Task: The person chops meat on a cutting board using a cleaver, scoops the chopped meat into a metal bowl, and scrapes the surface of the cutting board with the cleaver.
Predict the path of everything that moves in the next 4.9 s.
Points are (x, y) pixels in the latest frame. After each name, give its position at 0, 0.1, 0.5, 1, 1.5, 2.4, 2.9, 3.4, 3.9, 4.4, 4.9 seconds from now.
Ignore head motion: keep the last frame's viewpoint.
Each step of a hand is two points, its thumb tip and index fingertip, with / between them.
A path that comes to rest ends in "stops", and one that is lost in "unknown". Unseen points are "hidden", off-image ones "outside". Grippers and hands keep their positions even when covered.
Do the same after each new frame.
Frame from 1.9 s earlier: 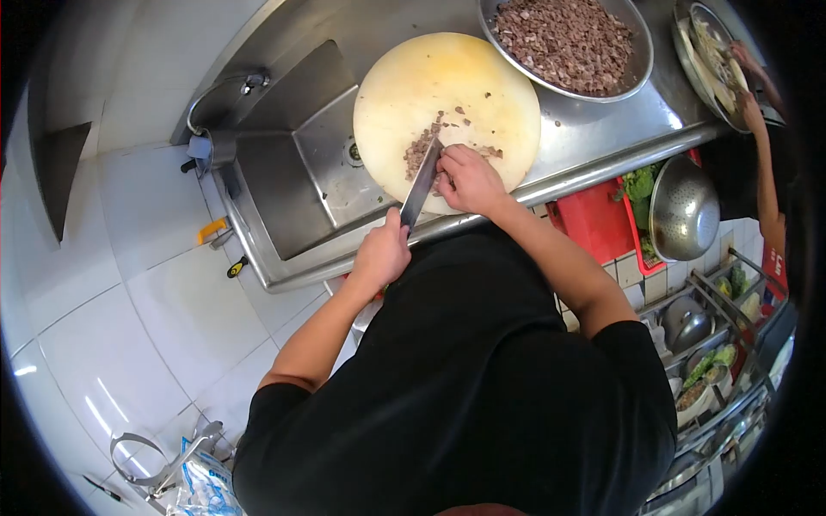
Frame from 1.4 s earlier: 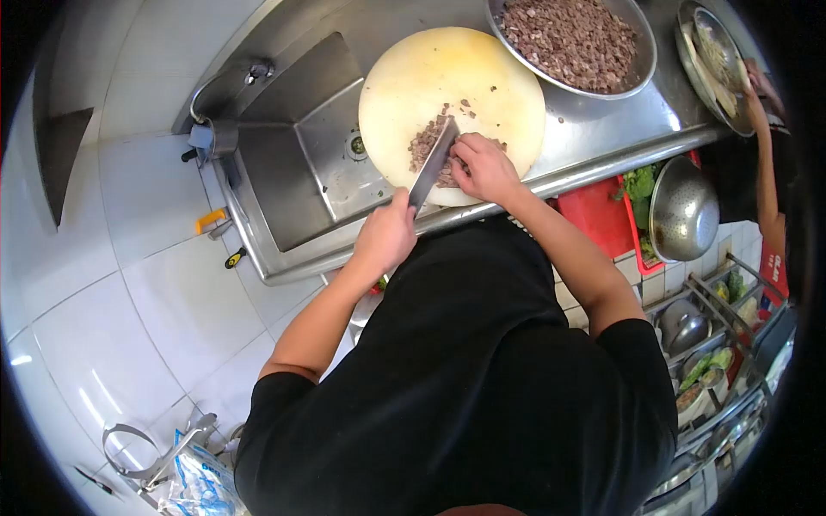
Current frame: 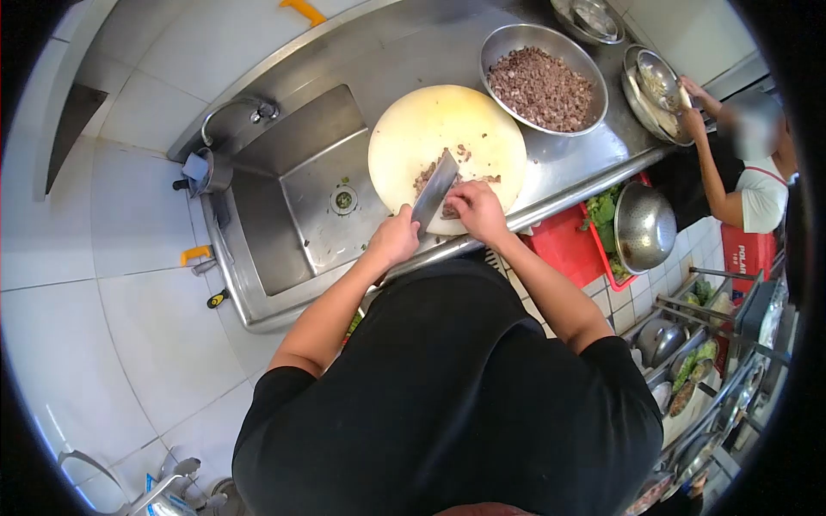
steel cleaver with wooden handle: (430, 199) (427, 198) (428, 196) (422, 187) (420, 185) (419, 184) (420, 185) (418, 188) (418, 189) (412, 203) (427, 185)
small pile of chopped brown meat: (447, 199) (451, 198) (456, 197) (443, 187) (443, 190) (448, 190) (431, 186) (434, 191) (430, 190) (426, 184) (428, 181)
left hand: (416, 223)/(406, 218) (412, 222)/(403, 216) (410, 223)/(401, 217) (407, 215)/(398, 206) (404, 217)/(397, 207) (406, 214)/(397, 206) (402, 218)/(399, 206) (400, 219)/(394, 212) (399, 221)/(392, 217) (391, 234)/(384, 229) (414, 212)/(406, 204)
right hand: (451, 200)/(451, 197) (457, 186)/(457, 184) (456, 228)/(469, 177) (446, 194)/(467, 172) (449, 166)/(453, 160) (463, 168)/(472, 165) (423, 208)/(445, 176) (436, 202)/(440, 184) (431, 201)/(435, 192) stops

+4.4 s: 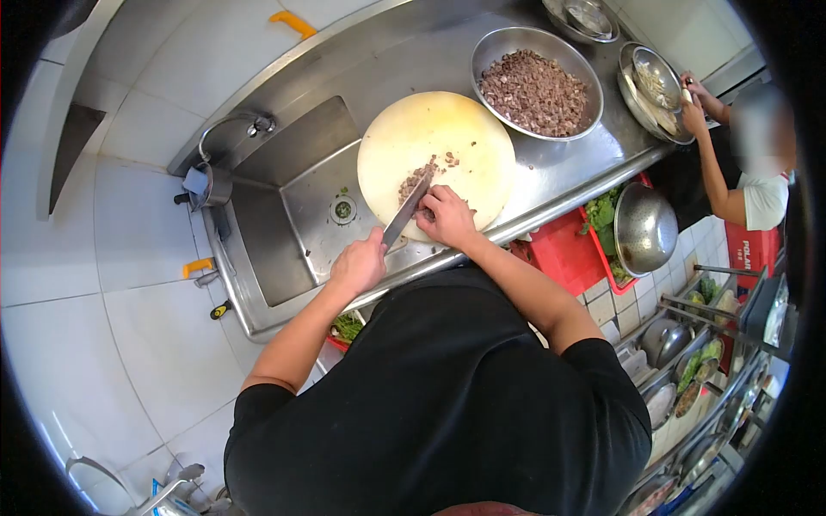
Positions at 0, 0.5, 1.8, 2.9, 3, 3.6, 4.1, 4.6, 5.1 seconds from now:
steel cleaver with wooden handle: (404, 215) (419, 196) (414, 224) (438, 194) (435, 207) (441, 206) (441, 201) (437, 206) (429, 209)
small pile of chopped brown meat: (418, 196) (420, 192) (422, 191) (432, 193) (430, 192) (432, 194) stops
left hand: (383, 247)/(376, 242) (406, 224)/(399, 216) (400, 252)/(392, 244) (424, 223)/(415, 216) (418, 237)/(409, 231) (428, 238)/(419, 229) (425, 236)/(418, 226) (422, 234)/(413, 224) (414, 236)/(406, 226)
right hand: (422, 215)/(426, 209) (426, 216)/(430, 208) (438, 216)/(441, 206) (454, 211)/(453, 203) (455, 212)/(454, 204) (444, 232)/(451, 212) (437, 235)/(443, 224) (462, 192)/(466, 185) (457, 194)/(457, 184)

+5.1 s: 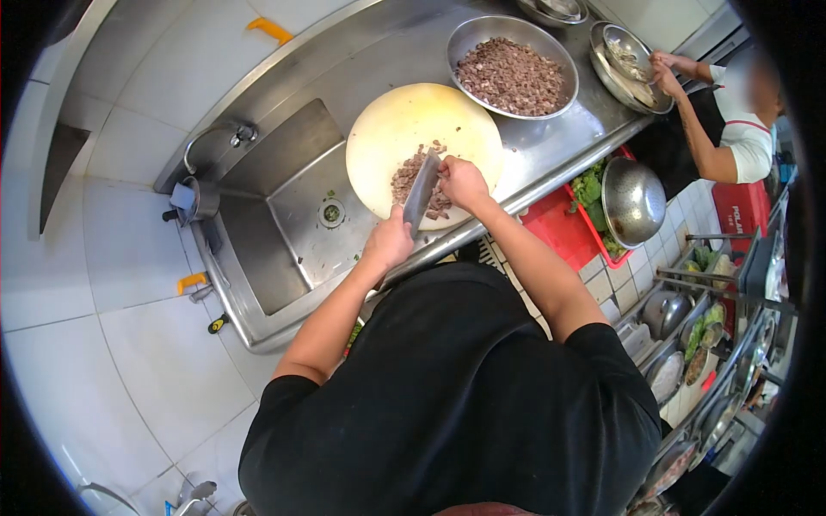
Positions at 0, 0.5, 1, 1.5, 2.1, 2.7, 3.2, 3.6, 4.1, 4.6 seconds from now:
steel cleaver with wooden handle: (418, 197) (415, 188) (413, 184) (411, 182) (405, 178) (414, 194) (402, 186) (415, 194) (416, 205) (422, 200)
small pile of chopped brown meat: (422, 186) (413, 180) (420, 181) (414, 177) (413, 179) (409, 176) (417, 181) (409, 176) stops
left hand: (406, 225)/(397, 216) (402, 218)/(394, 209) (400, 217)/(392, 209) (396, 214)/(389, 206) (393, 211)/(385, 206) (403, 224)/(394, 218) (388, 215)/(380, 209) (401, 225)/(393, 219) (403, 239)/(393, 229) (406, 236)/(398, 229)
right hand: (444, 180)/(444, 171) (422, 207)/(435, 170) (427, 200)/(434, 173) (425, 198)/(427, 186) (426, 195)/(429, 180) (429, 193)/(431, 188) (420, 200)/(435, 175) (436, 196)/(435, 182) (438, 198)/(439, 188) (444, 198)/(441, 191)

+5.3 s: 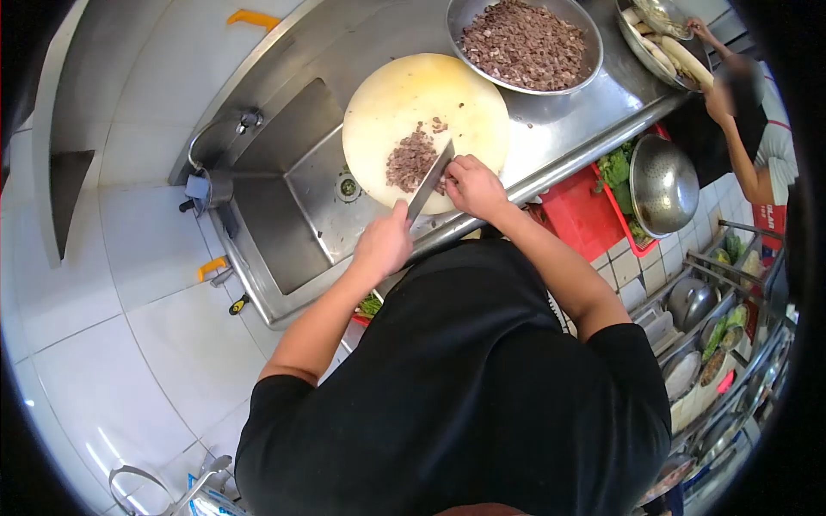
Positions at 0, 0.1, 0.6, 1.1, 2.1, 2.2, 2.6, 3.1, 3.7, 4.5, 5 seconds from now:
steel cleaver with wooden handle: (426, 188) (429, 191) (438, 179) (442, 176) (452, 192) (456, 180) (457, 187) (444, 181) (342, 195) (431, 152) (471, 63)
small pile of chopped brown meat: (413, 161) (414, 161) (415, 162) (414, 161) (419, 162) (419, 162) (419, 162) (419, 162) (416, 160) (444, 110) (524, 43)
left hand: (409, 226)/(402, 217) (415, 225)/(408, 217) (424, 216)/(417, 208) (426, 211)/(418, 203) (437, 226)/(428, 218) (441, 214)/(433, 206) (440, 220)/(432, 211) (430, 209)/(421, 202) (336, 204)/(342, 204) (442, 182)/(438, 170) (465, 92)/(460, 85)
right hand: (450, 183)/(451, 179) (451, 184)/(452, 180) (455, 185)/(454, 180) (458, 183)/(458, 179) (477, 183)/(474, 177) (478, 185)/(475, 180) (483, 183)/(479, 179) (478, 180)/(478, 177) (423, 186)/(452, 138) (423, 123)/(442, 91) outside

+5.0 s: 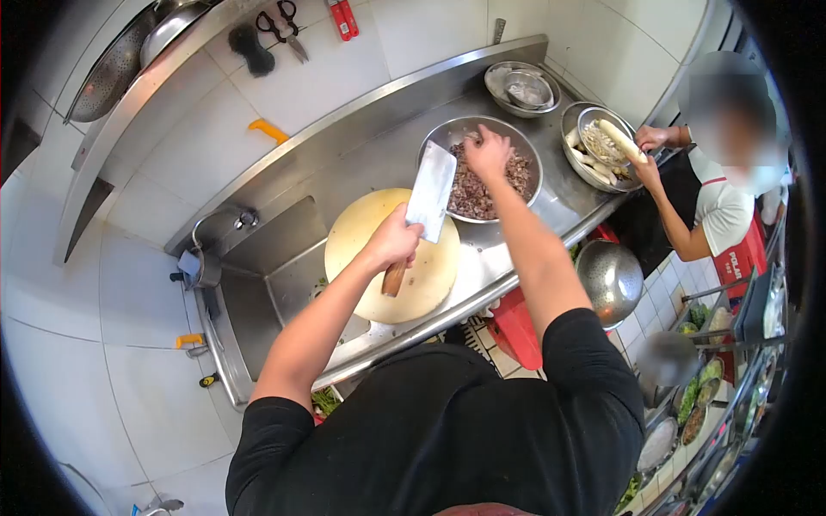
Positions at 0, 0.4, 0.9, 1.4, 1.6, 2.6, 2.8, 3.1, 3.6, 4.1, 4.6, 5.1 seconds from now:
steel cleaver with wooden handle: (427, 203) (343, 285) (330, 307) (359, 296) (385, 302) (375, 231) (373, 262) (392, 260) (383, 262) (416, 217) (384, 263) (376, 271)
left hand: (421, 225)/(418, 219) (337, 298)/(341, 297) (324, 316)/(330, 316) (354, 305)/(358, 306) (380, 313)/(384, 314) (365, 270)/(364, 248) (373, 301)/(370, 280) (381, 289)/(375, 278) (385, 307)/(371, 295) (395, 262)/(388, 247) (386, 311)/(377, 304) (235, 285)/(234, 288)
right hand: (471, 137)/(483, 125) (398, 236)/(402, 224) (391, 275)/(396, 275) (385, 291)/(395, 273) (396, 276)/(413, 259) (509, 169)/(512, 172) (522, 167)/(528, 169) (531, 163)/(535, 163) (371, 265)/(376, 247) (443, 173)/(449, 171) (496, 167)/(498, 169) (364, 237)/(370, 240)

